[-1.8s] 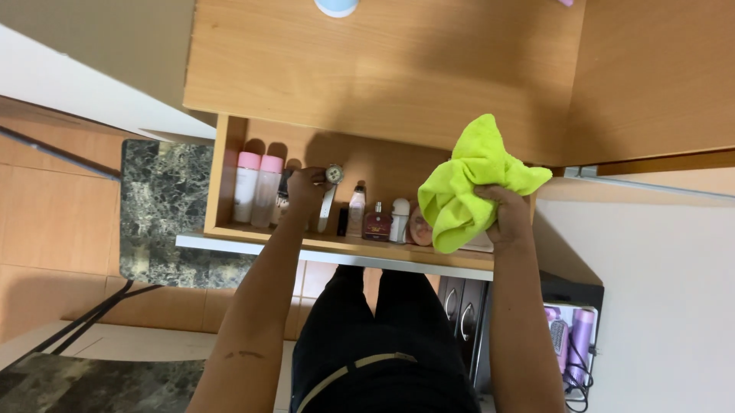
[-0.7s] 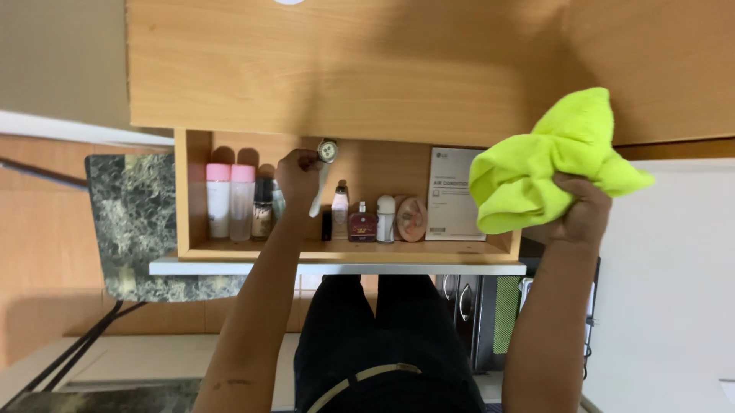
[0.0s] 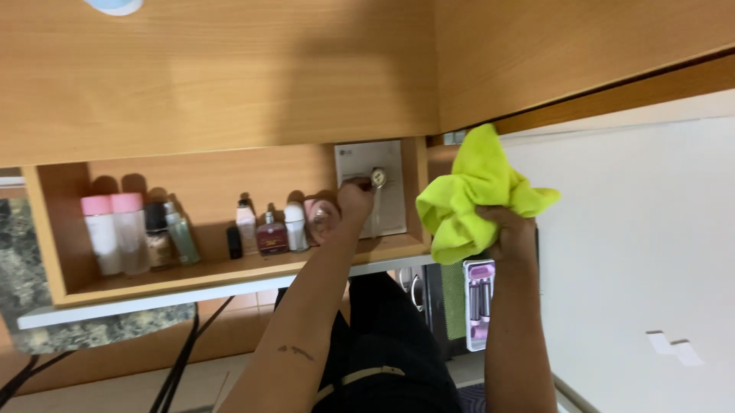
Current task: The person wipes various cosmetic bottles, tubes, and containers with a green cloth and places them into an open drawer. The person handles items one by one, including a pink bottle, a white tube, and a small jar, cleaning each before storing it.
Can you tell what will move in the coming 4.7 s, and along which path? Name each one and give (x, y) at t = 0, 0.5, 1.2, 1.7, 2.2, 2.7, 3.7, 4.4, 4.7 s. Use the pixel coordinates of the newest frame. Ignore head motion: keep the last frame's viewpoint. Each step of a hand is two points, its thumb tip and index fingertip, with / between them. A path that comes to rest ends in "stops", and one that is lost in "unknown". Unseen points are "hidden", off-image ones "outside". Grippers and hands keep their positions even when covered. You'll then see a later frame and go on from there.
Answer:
neon green cloth: (477, 197) (470, 202) (453, 203) (355, 154) (350, 77) (358, 38) (365, 101) (191, 172) (166, 232)
wristwatch with white strap: (377, 193) (385, 197) (396, 187) hidden hidden hidden (389, 192) stops
pink lotion bottle: hidden hidden hidden outside outside outside (248, 58) (180, 121) (151, 149)
left hand: (375, 185)/(370, 180) (373, 191)/(374, 189) (376, 186)/(376, 177) (327, 100)/(323, 95) outside outside (214, 50)/(260, 43) (186, 155)/(206, 136) (181, 169)/(185, 155)
right hand: (483, 210)/(491, 174) (477, 214)/(482, 174) (462, 216)/(469, 180) (371, 155)/(377, 128) (365, 62)/(370, 47) (372, 26)/(376, 12) (367, 102)/(371, 81) (188, 178)/(186, 111) (201, 255)/(156, 201)

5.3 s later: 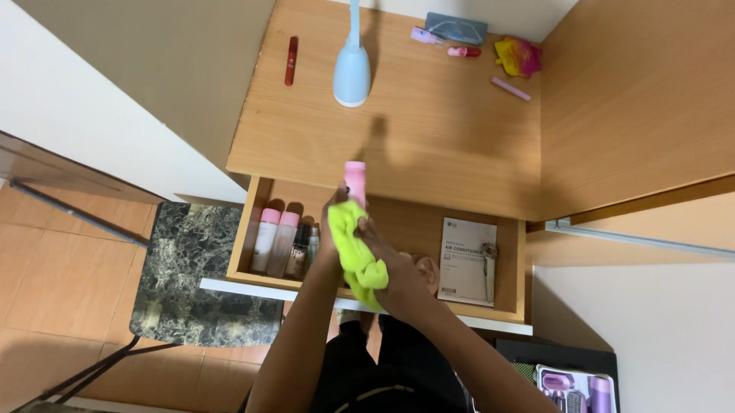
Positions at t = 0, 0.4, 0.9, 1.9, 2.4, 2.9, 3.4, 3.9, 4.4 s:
neon green cloth: (357, 252) (383, 219) (448, 183) (402, 240) (475, 252) (509, 244) (489, 234) (461, 235) (488, 159)
pink lotion bottle: (355, 187) (368, 192) (394, 203) (336, 212) (338, 249) (337, 255) (334, 255) (337, 249) (337, 249)
left hand: (343, 189)/(358, 191) (358, 186)/(372, 180) (391, 219)/(395, 189) (332, 203)/(332, 204) (339, 244)/(329, 243) (336, 249)/(327, 240) (335, 248)/(324, 245) (396, 206)/(383, 200) (462, 140)/(464, 124)
right hand: (369, 266)/(363, 225) (383, 230)/(397, 201) (469, 166)/(462, 157) (402, 242)/(407, 228) (482, 245)/(490, 233) (519, 235)/(531, 223) (498, 225)/(506, 213) (466, 225)/(472, 218) (493, 147)/(506, 136)

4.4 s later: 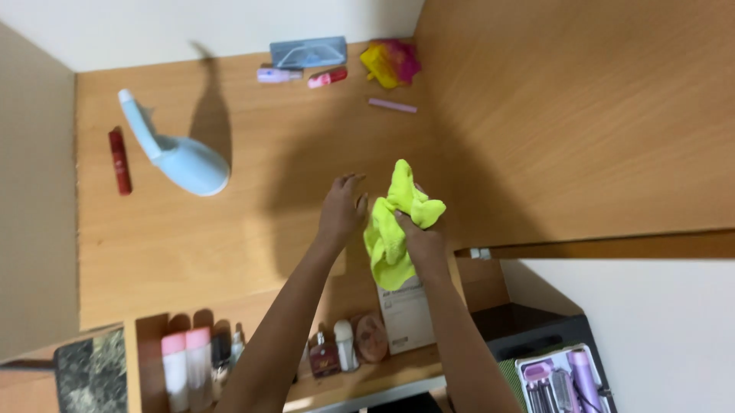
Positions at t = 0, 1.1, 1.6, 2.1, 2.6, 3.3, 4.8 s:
neon green cloth: (396, 226) (400, 199) (390, 243) (271, 351) (266, 380) (328, 348) (395, 324)
slim pale pink tube: (393, 106) (389, 119) (332, 228) (266, 303) (259, 341) (220, 329) (258, 341)
left hand: (366, 196)/(362, 175) (379, 135)/(378, 127) (330, 229)/(342, 197) (261, 307)/(275, 279) (250, 341)/(265, 313) (215, 315)/(235, 296) (275, 337)/(272, 346)
right hand: (395, 212)/(409, 188) (407, 182)/(413, 174) (390, 244)/(397, 217) (282, 376)/(270, 333) (267, 401)/(260, 377) (332, 354)/(325, 324) (393, 329)/(392, 305)

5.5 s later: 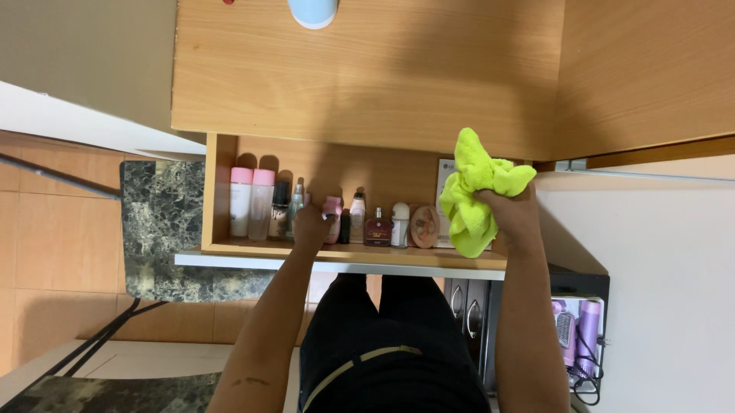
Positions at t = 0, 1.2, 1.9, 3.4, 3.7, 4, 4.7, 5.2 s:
neon green cloth: (477, 193) (508, 184) (301, 79) (288, 98) (319, 176) (347, 208) (391, 268) (393, 219)
pink lotion bottle: (333, 219) (316, 225) stops
long red cosmetic tube: outside outside outside (234, 90) (303, 143) (324, 163) (380, 218) (397, 258)
left hand: (338, 217)/(320, 217) (336, 192)/(316, 197) (252, 73)/(239, 55) (245, 114)/(240, 96) (308, 177)/(318, 173) (333, 207)/(336, 192) (351, 228)/(362, 205) (380, 239)/(380, 208)
right hand: (476, 193)/(485, 168) (516, 180)/(529, 159) (302, 92)/(304, 49) (292, 113)/(291, 82) (311, 185)/(317, 161) (339, 222)/(343, 196) (396, 282)/(383, 264) (395, 226)/(389, 206)

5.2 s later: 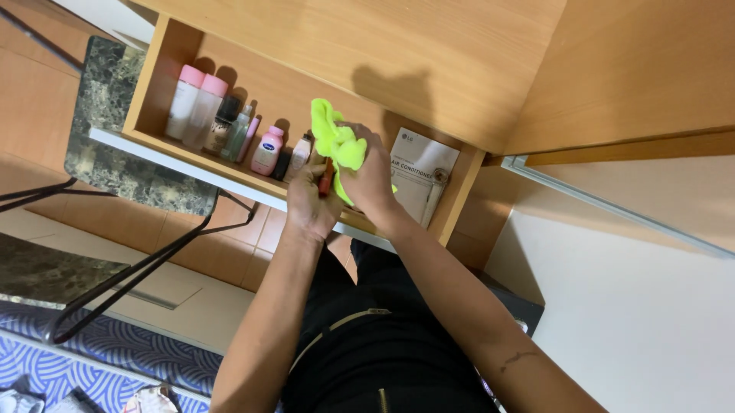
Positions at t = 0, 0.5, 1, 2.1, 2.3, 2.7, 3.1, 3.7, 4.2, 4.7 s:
neon green cloth: (339, 142) (330, 153) (377, 141) (345, 100) (367, 128) (340, 141) (328, 132) (333, 137) (334, 136) (381, 66)
long red cosmetic tube: (327, 177) (342, 115) (335, 139) (281, 182) (249, 124) (209, 84) (229, 104) (233, 81) (226, 53) (226, 53)
left hand: (321, 163)/(332, 131) (323, 149)/(338, 139) (328, 149)/(332, 144) (349, 179)/(332, 141) (311, 148)/(316, 150) (260, 119)/(251, 110) (275, 122)/(274, 115) (274, 122)/(281, 117) (277, 120)/(283, 114) (346, 70)/(345, 60)
right hand: (340, 153)/(338, 125) (329, 159)/(331, 139) (366, 128)/(370, 109) (345, 107)/(344, 93) (359, 128)/(371, 106) (331, 140)/(342, 120) (319, 132)/(330, 114) (325, 133)/(343, 119) (327, 132)/(345, 124) (370, 70)/(395, 44)

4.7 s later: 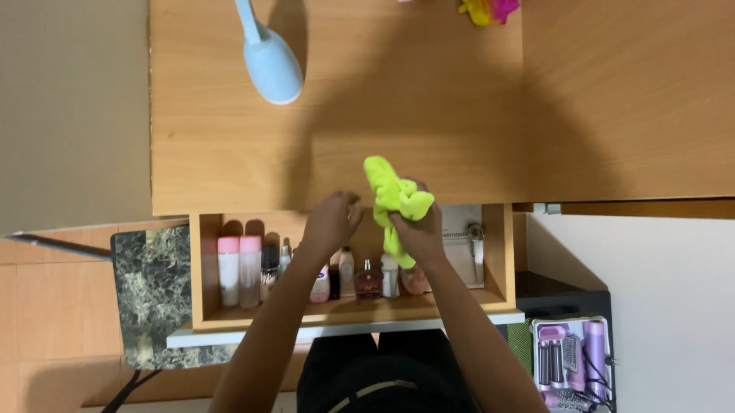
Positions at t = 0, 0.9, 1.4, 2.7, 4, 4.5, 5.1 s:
neon green cloth: (395, 204) (423, 83) (424, 80) (339, 230) (406, 266) (413, 238) (450, 253)
small red and pink lip gloss: hidden outside (419, 12) (349, 191) hidden hidden (377, 222)
left hand: (361, 210)/(355, 199) (392, 57)/(390, 19) (412, 24)/(413, 9) (303, 182)/(346, 173) (367, 202)/(378, 180) (388, 213)/(401, 189) (360, 210)/(379, 205)
right hand: (387, 211)/(399, 181) (418, 83)/(433, 58) (419, 81)/(434, 59) (346, 244)/(347, 211) (419, 279)/(420, 249) (418, 250)/(418, 221) (444, 271)/(444, 242)

